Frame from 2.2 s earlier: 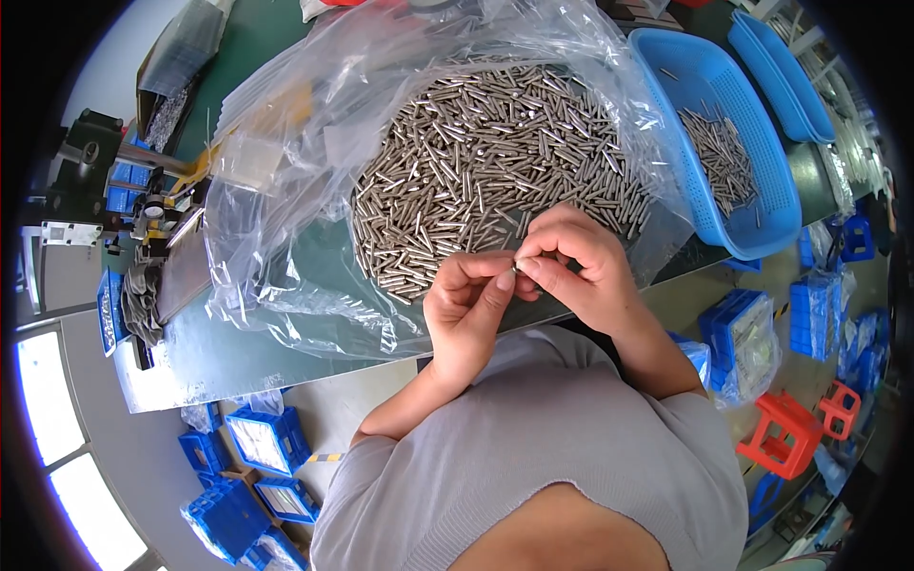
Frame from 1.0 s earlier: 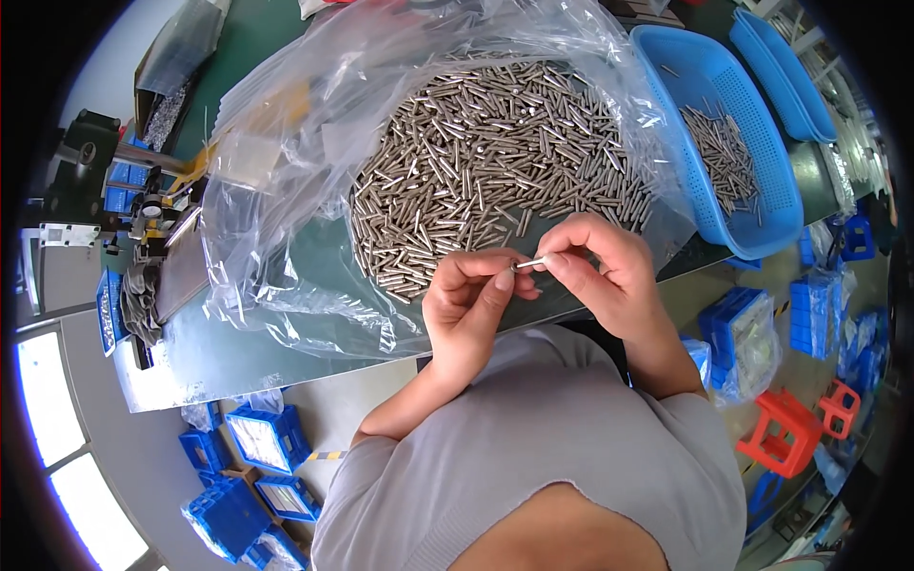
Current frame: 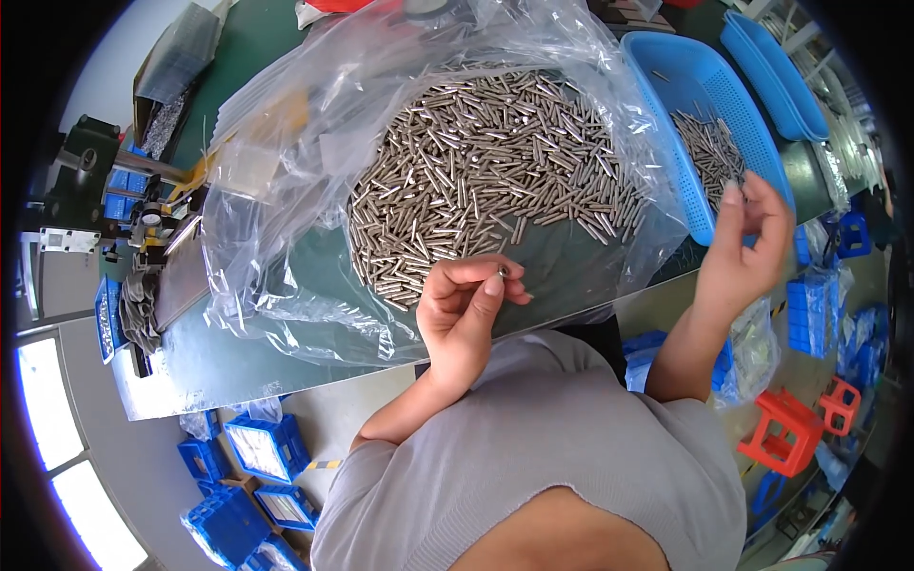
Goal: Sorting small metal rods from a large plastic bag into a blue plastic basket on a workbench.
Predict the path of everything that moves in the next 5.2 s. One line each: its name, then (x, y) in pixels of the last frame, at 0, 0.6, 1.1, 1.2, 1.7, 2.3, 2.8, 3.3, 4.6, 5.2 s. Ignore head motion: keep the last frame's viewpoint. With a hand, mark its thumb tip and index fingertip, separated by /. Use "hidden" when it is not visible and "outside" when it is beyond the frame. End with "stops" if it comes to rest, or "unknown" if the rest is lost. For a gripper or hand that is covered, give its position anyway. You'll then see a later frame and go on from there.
small metal rod: (518, 230) (518, 230) (518, 230) (518, 230) (518, 230) (518, 230) (534, 245) (525, 271) hidden hidden
small metal rod: hidden hidden hidden hidden hidden hidden hidden hidden (530, 248) (525, 267)
right hand: (718, 191)/(734, 179) (536, 255)/(530, 248) (544, 253)/(544, 249) (533, 260)/(534, 255) (547, 259)/(551, 252) (554, 232)/(537, 215) (555, 243)/(561, 236) (537, 263)/(545, 257) (547, 245)/(552, 241) (540, 260)/(552, 250)

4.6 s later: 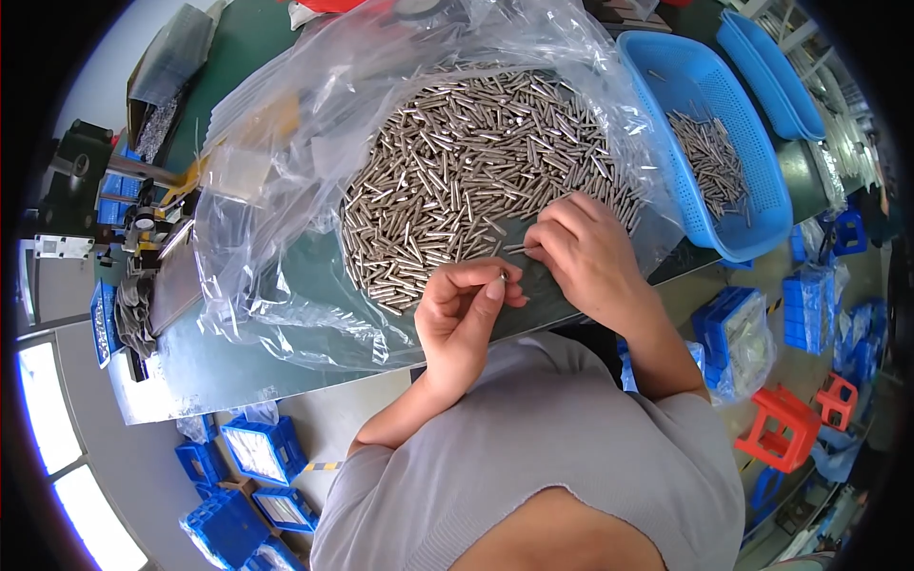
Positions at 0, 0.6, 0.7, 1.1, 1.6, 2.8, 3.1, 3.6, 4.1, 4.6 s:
small metal rod: (524, 250) (519, 270) (516, 274) (519, 274) hidden hidden hidden hidden hidden hidden
small metal rod: (513, 247) (513, 247) (513, 247) (513, 247) (513, 247) (511, 259) (503, 270) (707, 194) hidden hidden
left hand: (496, 284)/(494, 275) (499, 284)/(498, 272) (499, 284)/(497, 272) (497, 283)/(495, 272) (482, 274)/(479, 264) (486, 270)/(486, 256) (487, 279)/(486, 266) stops
right hand: (541, 246)/(546, 243) (534, 263)/(546, 252) (527, 268)/(538, 258) (538, 264)/(550, 255) (552, 247)/(562, 230) (533, 255)/(535, 248) (514, 264)/(514, 258) (717, 210)/(724, 202) (584, 239)/(597, 210) (524, 239)/(521, 225)

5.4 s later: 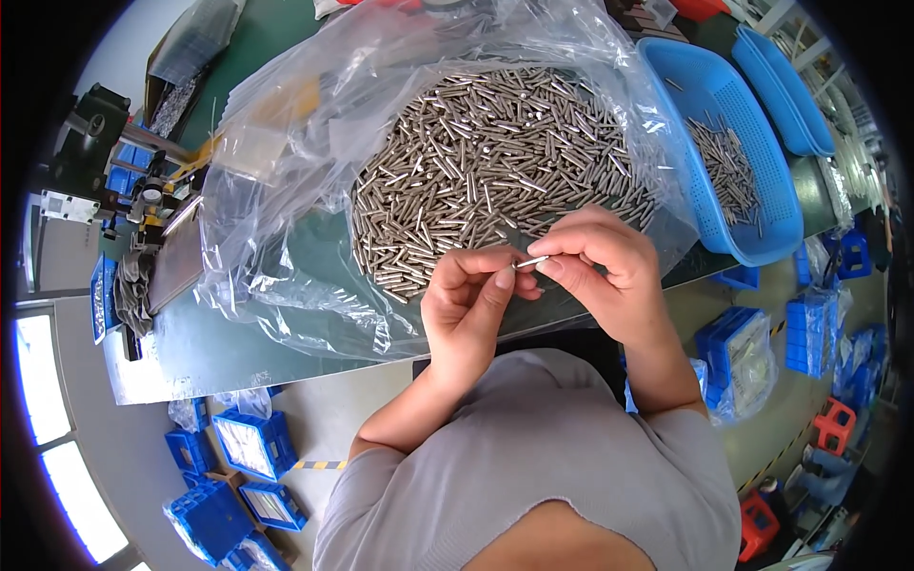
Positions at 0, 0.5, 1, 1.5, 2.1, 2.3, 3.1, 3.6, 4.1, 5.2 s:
small metal ring gauge: (513, 267) (513, 267) (520, 266) (529, 273) (515, 270) (508, 265) (518, 269) (540, 285) (526, 278) (521, 273)
small metal rod: (531, 261) (524, 262) (524, 263) (575, 236) (639, 202) hidden hidden hidden hidden hidden
small metal rod: hidden hidden hidden hidden hidden hidden (556, 247) (545, 280) (669, 210) hidden
left hand: (504, 273)/(504, 260) (505, 273)/(505, 261) (513, 275)/(512, 263) (526, 287)/(521, 267) (505, 278)/(503, 268) (501, 274)/(500, 265) (508, 277)/(506, 268) (527, 291)/(528, 279) (518, 289)/(519, 276) (512, 283)/(512, 269)
right hand: (545, 260)/(544, 246) (539, 265)/(537, 248) (537, 266)/(535, 254) (541, 260)/(548, 257) (665, 201)/(674, 200) (764, 182)/(773, 181) (579, 249)/(585, 242) (562, 272)/(573, 267) (690, 218)/(695, 216) (556, 262)/(555, 252)

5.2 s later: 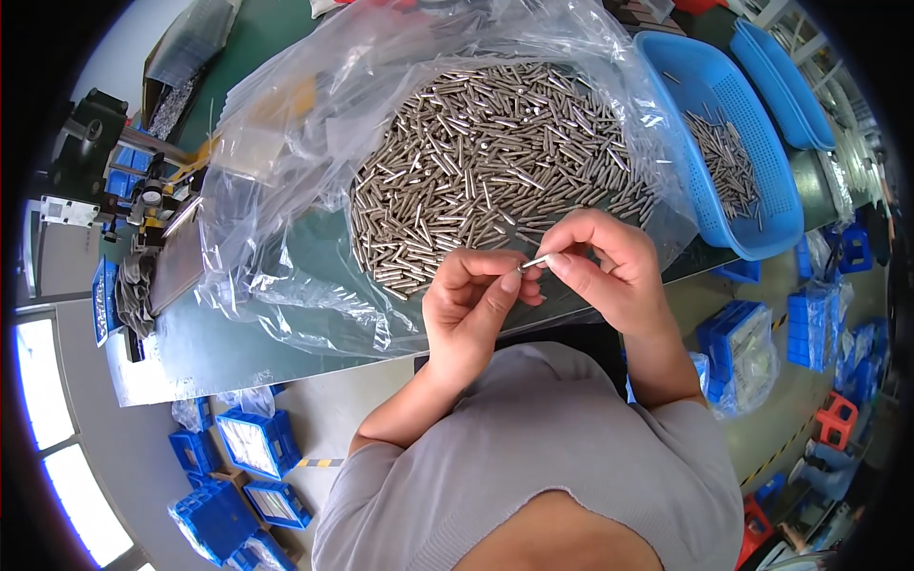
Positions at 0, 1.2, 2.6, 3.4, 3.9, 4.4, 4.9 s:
small metal ring gauge: (520, 268) (491, 260) (513, 270) (506, 265) (508, 267) (513, 268) (516, 271)
small metal rod: hidden (529, 240) (519, 265) hidden hidden hidden hidden
small metal rod: hidden hidden hidden hidden hidden (542, 247) (525, 265)
left hand: (511, 278)/(510, 265) (485, 273)/(480, 263) (506, 280)/(503, 265) (496, 273)/(494, 267) (497, 277)/(496, 267) (503, 278)/(501, 267) (508, 281)/(504, 268)
right hand: (554, 258)/(553, 248) (561, 243)/(568, 228) (533, 261)/(536, 255) (564, 225)/(571, 213) (542, 261)/(544, 253) (553, 243)/(556, 234) (539, 261)/(540, 254)

